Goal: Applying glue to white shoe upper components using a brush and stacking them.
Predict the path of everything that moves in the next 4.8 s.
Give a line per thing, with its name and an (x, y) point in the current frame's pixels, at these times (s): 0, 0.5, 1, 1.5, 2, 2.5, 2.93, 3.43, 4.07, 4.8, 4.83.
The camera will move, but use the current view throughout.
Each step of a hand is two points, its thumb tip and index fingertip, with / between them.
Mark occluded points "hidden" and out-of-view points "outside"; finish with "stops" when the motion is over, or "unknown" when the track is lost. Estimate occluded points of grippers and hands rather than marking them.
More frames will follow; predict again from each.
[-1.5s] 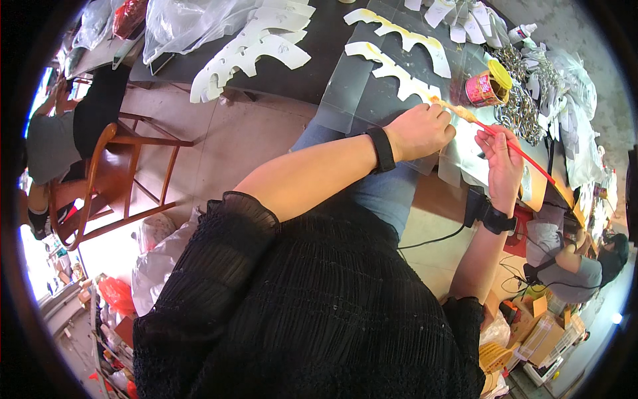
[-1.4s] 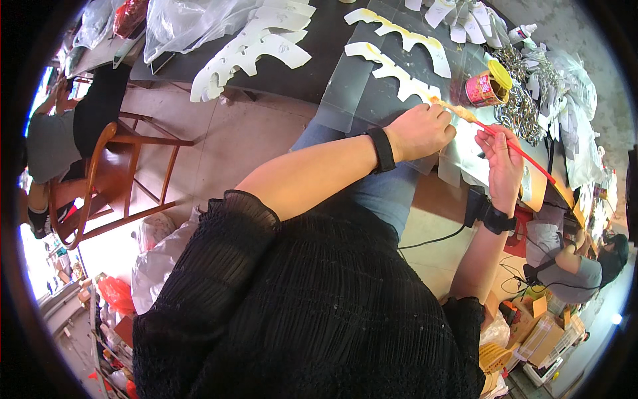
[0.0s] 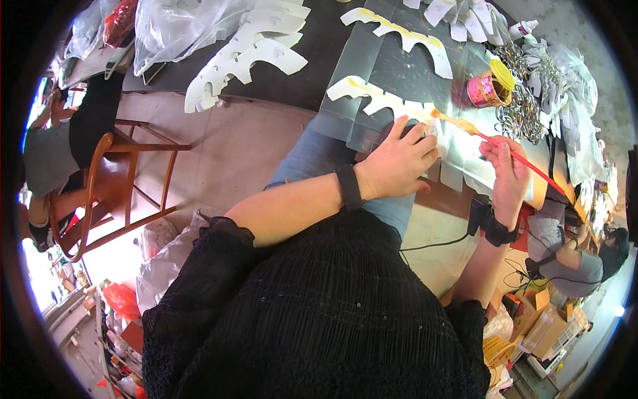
red-handled glue brush: (503, 149) (500, 146) (502, 147) (504, 154) (490, 149) (485, 139) (483, 140) (484, 143) (485, 141) (508, 149) (508, 150)
right hand: (504, 143)/(494, 138) (501, 140)/(491, 134) (500, 141)/(490, 136) (502, 147)/(493, 142) (493, 142)/(482, 137) (491, 137)/(480, 131) (487, 135)/(474, 128) (482, 140)/(475, 132) (481, 139)/(473, 130) (507, 142)/(496, 137) (508, 144)/(497, 138)

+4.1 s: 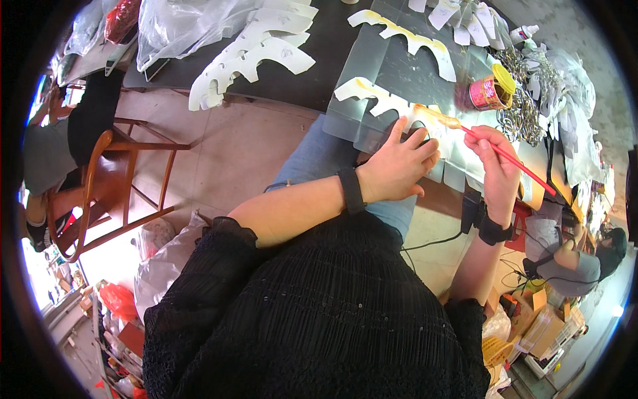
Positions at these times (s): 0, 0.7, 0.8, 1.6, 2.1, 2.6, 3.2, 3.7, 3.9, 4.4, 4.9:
red-handled glue brush: (488, 144) (510, 152) (509, 153) (498, 145) (510, 154) (495, 146) (510, 150) (543, 125) (538, 118) (548, 122) (568, 152)
left hand: (418, 191)/(437, 153) (418, 194)/(438, 156) (418, 194)/(438, 156) (419, 188)/(438, 154) (410, 183)/(418, 148) (403, 182)/(410, 148) (398, 183)/(409, 148) stops
right hand: (485, 142)/(477, 134) (509, 146)/(498, 140) (510, 147)/(499, 141) (498, 141)/(489, 135) (523, 157)/(512, 147) (503, 144)/(491, 136) (523, 155)/(513, 143) (532, 111)/(526, 109) (524, 102)/(518, 104) (541, 106)/(533, 108) (574, 143)/(564, 141)

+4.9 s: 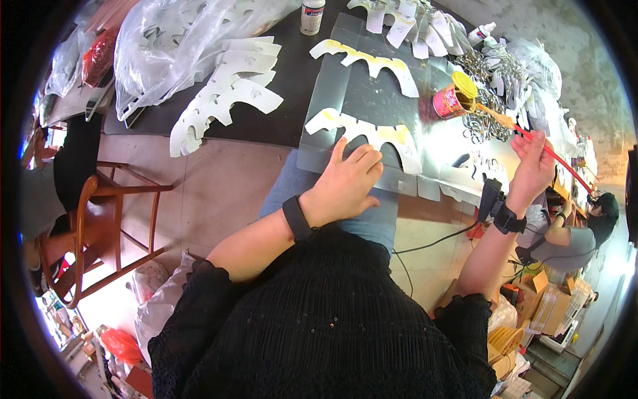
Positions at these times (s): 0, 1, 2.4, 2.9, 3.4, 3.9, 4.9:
red-handled glue brush: (535, 142) (504, 131) (445, 139) (457, 144) (443, 149) (431, 136) (433, 135)
right hand: (540, 132)/(531, 132) (528, 147)/(511, 132) (453, 135)/(439, 132) (460, 137)/(447, 137) (448, 145)/(436, 138) (435, 130)/(420, 127) (435, 127)/(422, 127)

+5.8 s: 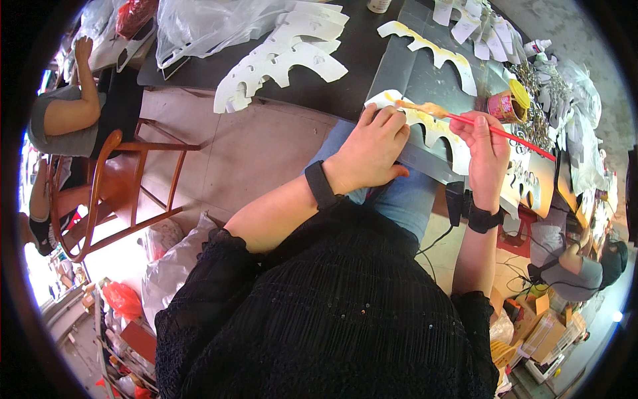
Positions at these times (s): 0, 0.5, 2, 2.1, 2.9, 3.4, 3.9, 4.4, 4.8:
red-handled glue brush: (478, 124) (485, 131) (472, 112) (471, 112) (485, 124) (478, 118) (483, 119) (482, 124) (483, 119)
right hand: (484, 118)/(469, 116) (490, 124)/(476, 119) (473, 105)/(459, 104) (475, 104)/(460, 103) (484, 117)/(471, 115) (484, 113)/(470, 110) (477, 110)/(465, 107) (474, 115)/(463, 112) (478, 111)/(466, 107)

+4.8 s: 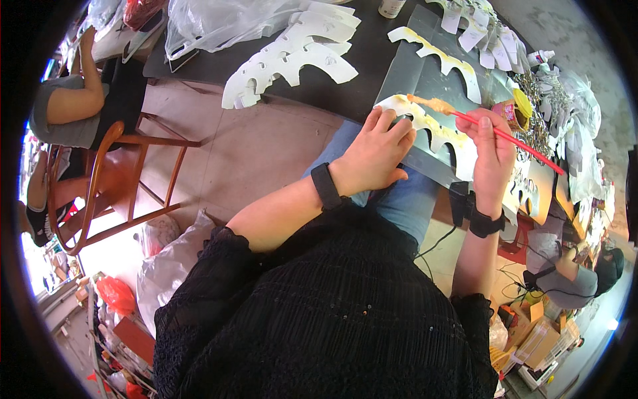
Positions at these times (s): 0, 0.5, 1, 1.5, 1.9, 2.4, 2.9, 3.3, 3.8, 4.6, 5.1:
red-handled glue brush: (488, 127) (476, 127) (488, 127) (496, 138) (495, 136) (500, 148) (491, 147) (499, 157) (520, 180) (520, 186) (558, 195)
right hand: (484, 119)/(472, 114) (472, 118)/(458, 116) (487, 120)/(474, 115) (492, 129)/(480, 124) (493, 128)/(480, 123) (497, 140)/(485, 135) (492, 141)/(479, 135) (502, 150)/(489, 144) (526, 178)/(517, 168) (523, 185)/(516, 176) (563, 199)/(560, 185)

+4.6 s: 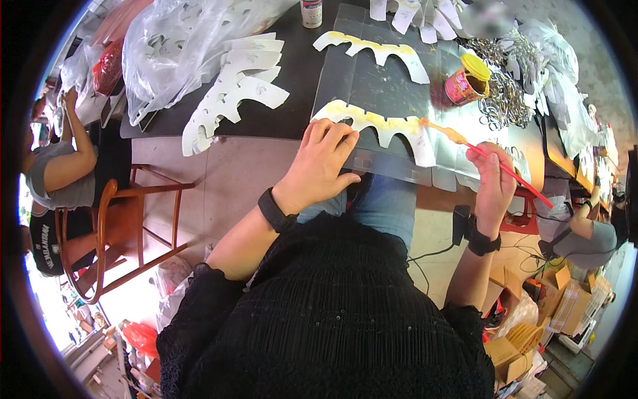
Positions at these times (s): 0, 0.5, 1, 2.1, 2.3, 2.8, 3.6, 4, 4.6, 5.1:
red-handled glue brush: (489, 158) (539, 154) (521, 98) (517, 112) stops
white arched shoe upper piece: (376, 120) (377, 122) (374, 121) (377, 122) (376, 122) (369, 86) (363, 88) (365, 106) (366, 111) (370, 109)
small metal ring: hidden hidden hidden hidden hidden hidden hidden hidden (498, 117) (424, 117)
left hand: (352, 177)/(357, 135) (354, 180)/(358, 137) (355, 175)/(356, 137) (320, 123)/(317, 104) (322, 116)/(322, 101) (329, 89)/(323, 73) (407, 173)/(411, 139) (411, 200)/(414, 161) (399, 191)/(407, 156) (400, 192)/(409, 160)
right hand: (494, 155)/(484, 147) (546, 157)/(539, 142) (511, 92)/(505, 89) (434, 144)/(440, 128) (428, 144)/(433, 128) (418, 109)/(420, 99) (484, 127)/(483, 117) (482, 123)/(482, 114) (497, 120)/(501, 117) (421, 104)/(420, 104)

